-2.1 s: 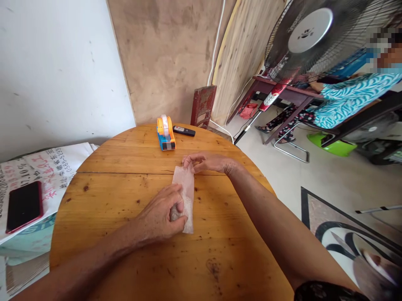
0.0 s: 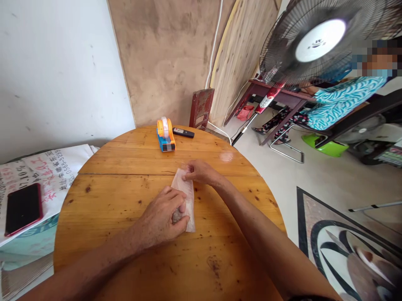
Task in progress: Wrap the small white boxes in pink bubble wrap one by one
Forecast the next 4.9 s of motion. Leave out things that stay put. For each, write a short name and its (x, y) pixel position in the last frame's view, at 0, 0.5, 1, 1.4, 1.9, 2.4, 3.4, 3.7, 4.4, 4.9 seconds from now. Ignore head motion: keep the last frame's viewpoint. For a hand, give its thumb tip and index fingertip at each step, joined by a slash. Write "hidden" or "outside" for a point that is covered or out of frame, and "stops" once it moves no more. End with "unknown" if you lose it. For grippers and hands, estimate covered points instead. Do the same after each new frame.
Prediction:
pink bubble wrap sheet: (184, 197) (182, 196) (182, 190) (181, 190) (180, 206) (181, 216) (182, 199) stops
small white box with red logo: (178, 216) hidden hidden hidden hidden hidden (181, 209) (183, 209) (180, 204) (181, 204)
left hand: (182, 215)/(182, 215) (183, 214)/(180, 217) (181, 209)/(187, 205) (180, 205)/(184, 201) (177, 203)/(169, 186) (174, 212)/(178, 208) (182, 196)/(185, 194) (187, 196)/(188, 195) (183, 193)/(184, 191) (186, 199)/(187, 194)
right hand: (184, 178)/(189, 175) (184, 175)/(183, 173) (183, 167)/(185, 165) (183, 173)/(185, 172) (187, 203)/(186, 206) (191, 227)/(181, 224) (186, 209)/(182, 182) (185, 209)/(185, 173) (184, 196)/(190, 173) (187, 199)/(187, 174)

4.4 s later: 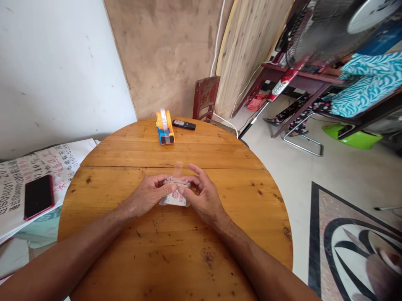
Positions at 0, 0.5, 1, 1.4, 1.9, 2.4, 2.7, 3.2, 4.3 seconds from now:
pink bubble wrap sheet: (176, 191) (175, 192) (178, 200) (177, 197) (170, 196) stops
left hand: (178, 185)/(180, 183) (180, 191)/(183, 186) (181, 195)/(182, 197) (180, 190)/(181, 190) (173, 189)/(179, 186) (172, 186)/(176, 185) stops
right hand: (180, 188)/(187, 165) (183, 191)/(184, 166) (184, 183)/(180, 185) (180, 182)/(174, 184) (179, 190)/(170, 189) (179, 189)/(172, 190) (179, 192)/(173, 192) (178, 191)/(173, 193) (186, 194)/(180, 192)

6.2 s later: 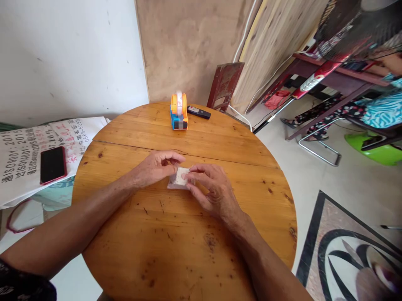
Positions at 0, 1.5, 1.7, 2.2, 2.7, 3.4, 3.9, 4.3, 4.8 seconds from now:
left hand: (179, 169)/(184, 163) (185, 177)/(184, 177) (186, 182)/(182, 180) (176, 184)/(184, 170) (183, 184)/(182, 177) (185, 174)/(183, 174) (183, 180)/(193, 163) (175, 178)/(187, 158) (177, 187)/(192, 160)
right hand: (190, 182)/(185, 178) (189, 178)/(185, 179) (188, 179)/(184, 181) (205, 178)/(201, 163) (192, 186)/(191, 159) (188, 178)/(186, 177) (188, 177)/(185, 177) (197, 181)/(193, 169) (189, 179)/(184, 177)

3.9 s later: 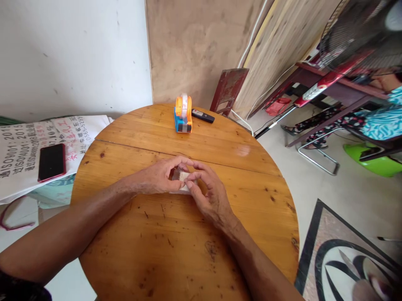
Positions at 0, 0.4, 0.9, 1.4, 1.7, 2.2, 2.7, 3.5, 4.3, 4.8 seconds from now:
pink bubble wrap sheet: (182, 181) (186, 184) (183, 181) (193, 191) (200, 189) (186, 201) (188, 198) (195, 179) (196, 176) (191, 169)
small white box with red logo: (184, 180) (188, 182) (185, 182) (191, 193) (192, 199) (173, 218) (176, 213) (182, 196) (185, 193) (187, 185)
left hand: (186, 185)/(197, 168) (178, 183)/(191, 162) (180, 191)/(196, 164) (191, 202)/(202, 164) (190, 211)/(201, 163) (191, 184)/(196, 175) (190, 178)/(194, 168) (183, 159)/(182, 153) (184, 181)/(173, 170) (163, 160)/(166, 148)
right hand: (191, 182)/(189, 182) (201, 186)/(197, 174) (193, 184)/(188, 181) (209, 175)/(205, 175) (225, 162)/(222, 163) (227, 160)/(229, 160) (202, 173)/(204, 180) (206, 166)/(205, 169) (213, 162)/(210, 163) (217, 164)/(220, 157)

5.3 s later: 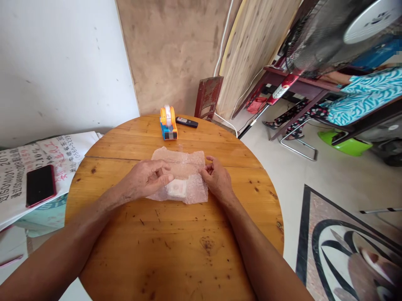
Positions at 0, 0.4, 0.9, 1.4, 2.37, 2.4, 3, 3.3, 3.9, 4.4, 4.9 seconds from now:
pink bubble wrap sheet: (180, 176) (175, 193) (173, 194) (173, 194) (173, 194) (173, 194) (173, 196) (170, 194) (172, 184) (173, 185) (173, 191)
small white box with red logo: (177, 189) (177, 189) (177, 189) (177, 189) (177, 189) (177, 187) (226, 181) stops
left hand: (171, 176)/(172, 173) (171, 246)/(193, 255) (174, 186)/(182, 170) (181, 186)/(181, 165) (173, 171)/(176, 154) (173, 171)/(176, 154) (179, 198)/(185, 168) (178, 202)/(187, 169) (175, 204)/(181, 170) (173, 206)/(178, 171) (171, 210)/(177, 169)
right hand: (202, 169)/(206, 157) (202, 171)/(204, 158) (203, 168)/(204, 155) (202, 167)/(205, 155) (183, 188)/(182, 168) (177, 196)/(174, 172) (227, 187)/(230, 170) (195, 203)/(183, 197) (191, 173)/(188, 167) (188, 179)/(188, 169) (190, 198)/(187, 180)

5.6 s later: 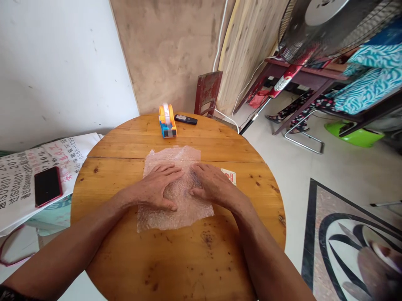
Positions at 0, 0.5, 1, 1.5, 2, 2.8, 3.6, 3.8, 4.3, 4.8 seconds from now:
pink bubble wrap sheet: (175, 189) (173, 187) (173, 187) (173, 187) (173, 187) (173, 187) (174, 185) (174, 182) (175, 183) (175, 177)
small white box with red logo: (229, 177) (225, 179) (180, 191) (179, 185) (175, 186) (175, 186) (175, 186) (175, 185) (176, 187) (180, 190)
left hand: (176, 210)/(185, 173) (174, 210)/(183, 171) (168, 200)/(181, 166) (161, 184)/(179, 161) (163, 184)/(179, 164) (164, 182)/(177, 160) (163, 213)/(167, 216) (161, 209)/(168, 209) (161, 210)/(168, 212) (171, 193)/(169, 196)
right hand: (194, 190)/(193, 177) (223, 184)/(218, 162) (191, 199)/(180, 186) (185, 194)/(178, 176) (180, 194)/(175, 174) (182, 195)/(176, 171) (181, 193)/(175, 177) (180, 192)/(176, 178) (182, 195)/(176, 181) (195, 206)/(187, 180)

